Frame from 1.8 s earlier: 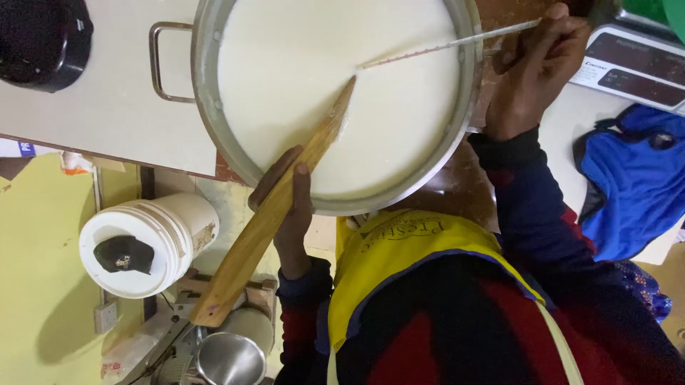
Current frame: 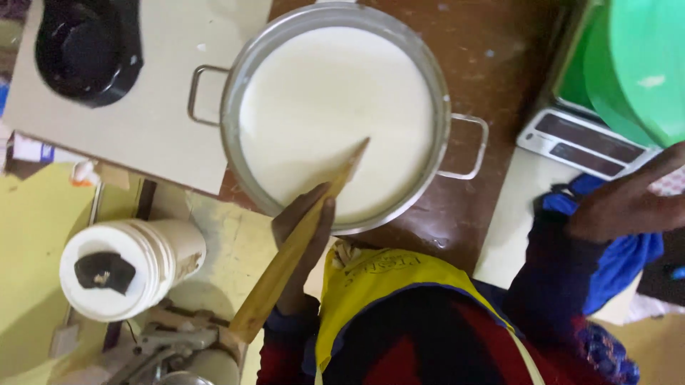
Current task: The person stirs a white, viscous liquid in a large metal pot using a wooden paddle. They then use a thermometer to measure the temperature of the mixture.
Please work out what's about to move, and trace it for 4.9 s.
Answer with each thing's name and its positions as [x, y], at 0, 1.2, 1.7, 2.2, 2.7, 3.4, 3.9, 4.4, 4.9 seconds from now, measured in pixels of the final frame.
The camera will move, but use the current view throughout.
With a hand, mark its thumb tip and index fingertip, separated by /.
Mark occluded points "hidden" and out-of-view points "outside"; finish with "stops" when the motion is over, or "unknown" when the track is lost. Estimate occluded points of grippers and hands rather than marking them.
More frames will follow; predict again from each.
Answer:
wooden paddle: [300, 241] [269, 206] [260, 264] [330, 242] [357, 166] [270, 274] [335, 249] [337, 179] [312, 261]
left hand: [332, 200]/[327, 186] [268, 171]/[260, 158] [285, 230]/[276, 225] [347, 212]/[345, 208] [367, 140]/[358, 121] [294, 230]/[285, 220] [361, 209]/[358, 194] [346, 152]/[335, 133] [319, 226]/[323, 228]
right hand: outside [439, 106]/[449, 114] [428, 98]/[437, 106] [439, 107]/[449, 115] [433, 108]/[444, 116] [437, 111]/[445, 117] [435, 108]/[447, 115] [434, 114]/[447, 121] [435, 117]/[447, 120]

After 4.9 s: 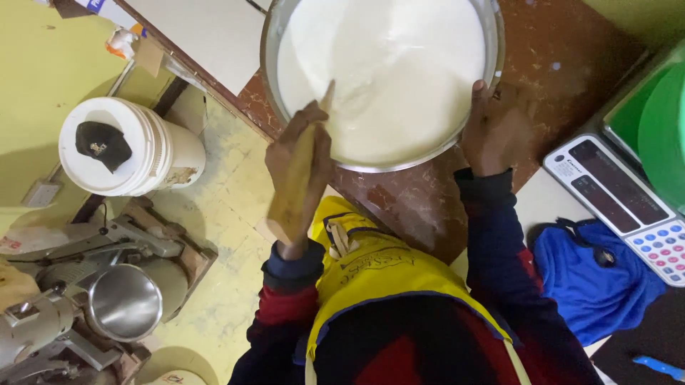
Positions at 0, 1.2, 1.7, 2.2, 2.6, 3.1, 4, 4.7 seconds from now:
wooden paddle: [302, 166] [350, 130] [306, 184] [356, 171] [379, 115] [299, 125] [298, 154] [346, 144]
left hand: [324, 133]/[327, 140] [357, 105]/[359, 85] [319, 151]/[320, 133] [399, 153]/[405, 141] [395, 92]/[393, 68] [313, 101]/[306, 80] [332, 126]/[334, 119] [371, 122]/[371, 105]

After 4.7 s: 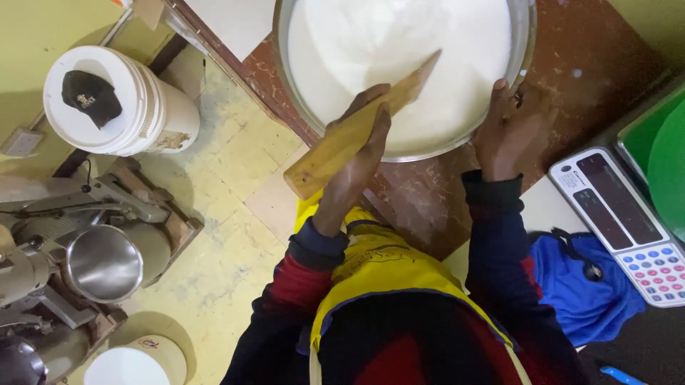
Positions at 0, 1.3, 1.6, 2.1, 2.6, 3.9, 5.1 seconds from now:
wooden paddle: [359, 128] [331, 68] [346, 74] [389, 115] [387, 125] [258, 122] [370, 131]
left hand: [388, 108]/[391, 90] [349, 34]/[347, 20] [374, 45]/[376, 27] [429, 90]/[435, 79] [419, 107]/[428, 93] [294, 93]/[295, 80] [406, 118]/[414, 100]
right hand: [508, 78]/[511, 100] [506, 82]/[514, 91] [507, 81]/[513, 91] [510, 82]/[512, 89] [511, 81]/[519, 87] [513, 76]/[509, 94] [532, 78]/[511, 96]

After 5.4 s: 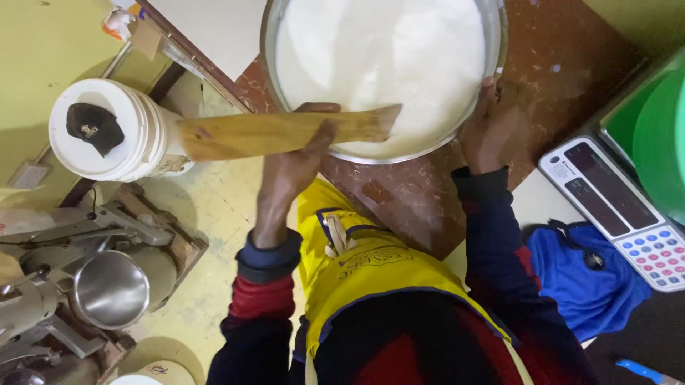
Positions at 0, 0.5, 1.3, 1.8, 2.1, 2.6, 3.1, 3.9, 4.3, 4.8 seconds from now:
wooden paddle: [287, 132] [236, 120] [265, 55] [334, 84] [326, 137] [373, 153] [382, 69] [289, 125] [248, 71] [321, 41]
left hand: [332, 135]/[340, 118] [291, 127]/[300, 107] [291, 34]/[290, 22] [372, 70]/[374, 56] [373, 130]/[381, 113] [408, 130]/[413, 111] [406, 51]/[402, 30] [304, 101]/[296, 81] [282, 49]/[273, 34] [357, 31]/[360, 9]
right hand: [498, 76]/[489, 94] [499, 75]/[493, 80] [499, 75]/[492, 89] [502, 78]/[492, 91] [500, 77]/[492, 87] [502, 76]/[493, 87] [502, 75]/[492, 84] [500, 80]/[491, 90] [500, 75]/[492, 82] [506, 76]/[494, 88]

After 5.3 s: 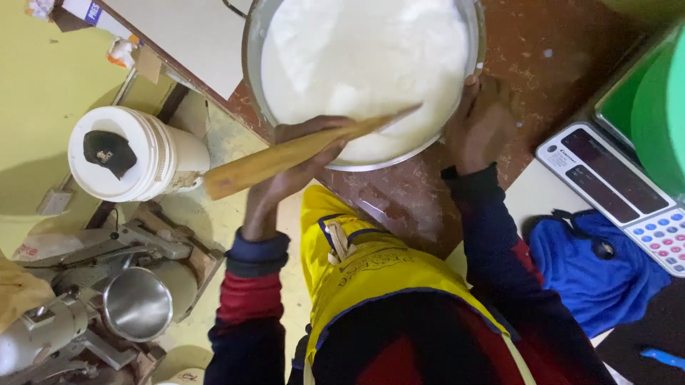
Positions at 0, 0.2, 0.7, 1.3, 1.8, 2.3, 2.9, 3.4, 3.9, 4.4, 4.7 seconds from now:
wooden paddle: [302, 150] [283, 168] [357, 125] [301, 81] [238, 132] [271, 52] [299, 147] [353, 168] [359, 89] [279, 86] [164, 82]
left hand: [344, 142]/[353, 124] [329, 163]/[342, 151] [390, 104]/[391, 83] [307, 94]/[302, 50] [260, 99]/[241, 87] [304, 33]/[302, 20] [344, 141]/[352, 121] [389, 146]/[392, 123] [377, 63]/[378, 42] [293, 61]/[296, 48] [234, 90]/[241, 89]

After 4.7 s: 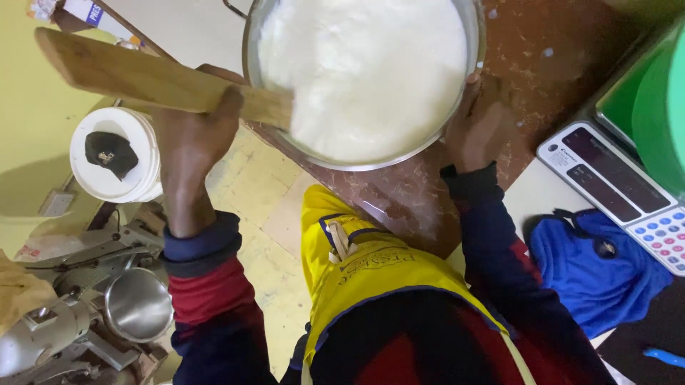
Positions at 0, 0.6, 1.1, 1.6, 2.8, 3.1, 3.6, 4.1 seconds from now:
wooden paddle: [166, 83] [326, 137] [348, 109] [290, 156] [336, 115] [324, 135] [276, 170] [338, 158]
left hand: [235, 92]/[242, 90] [356, 120]/[356, 99] [357, 86]/[365, 66] [299, 131]/[304, 120] [346, 93]/[350, 71] [319, 105]/[321, 89] [279, 142]/[290, 134] [360, 125]/[369, 118]

